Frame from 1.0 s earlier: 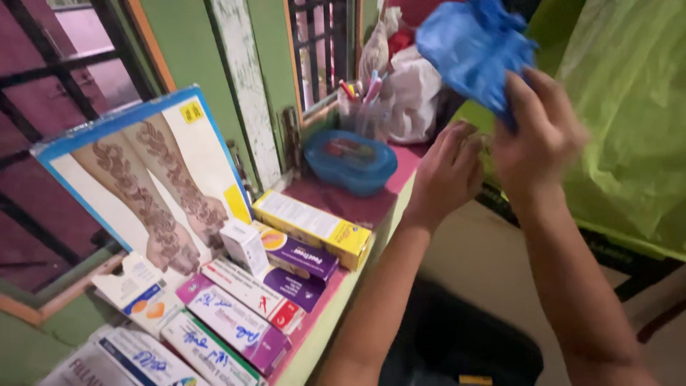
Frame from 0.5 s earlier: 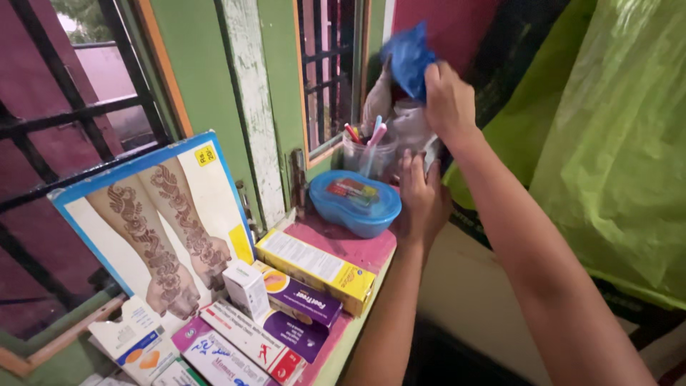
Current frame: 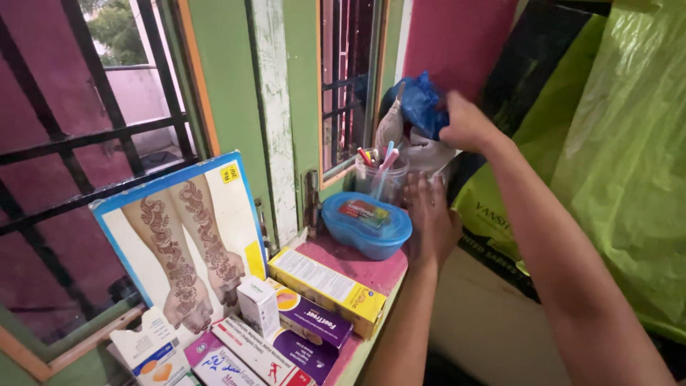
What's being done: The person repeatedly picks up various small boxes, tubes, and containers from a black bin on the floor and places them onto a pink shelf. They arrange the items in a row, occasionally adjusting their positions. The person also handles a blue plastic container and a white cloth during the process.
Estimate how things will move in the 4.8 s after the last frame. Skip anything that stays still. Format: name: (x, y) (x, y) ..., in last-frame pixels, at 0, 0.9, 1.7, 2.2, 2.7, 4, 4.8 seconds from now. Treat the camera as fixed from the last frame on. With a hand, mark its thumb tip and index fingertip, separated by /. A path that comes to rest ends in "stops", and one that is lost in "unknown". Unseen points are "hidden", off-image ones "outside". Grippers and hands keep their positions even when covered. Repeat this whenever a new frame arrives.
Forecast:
blue plastic bag: (421, 104) (613, 307) stops
left hand: (452, 213)/(434, 175) (452, 210)/(440, 175) outside outside outside outside outside
right hand: (443, 132)/(442, 104) (478, 274)/(490, 238) outside outside outside outside outside

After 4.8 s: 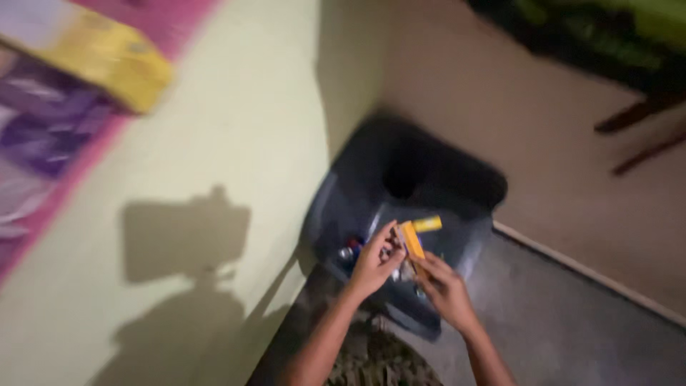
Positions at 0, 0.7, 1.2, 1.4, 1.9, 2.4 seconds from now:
slim orange box with blue stripe: (413, 243) (251, 291) (145, 265) (119, 153) (54, 71) outside
left hand: (404, 252)/(396, 223) (249, 278)/(220, 233) (124, 303)/(51, 222) (58, 298)/outside outside outside
right hand: (418, 278)/(415, 256) (304, 302)/(300, 270) (211, 295)/(209, 260) (167, 224)/(151, 185) (77, 164)/(53, 97) outside

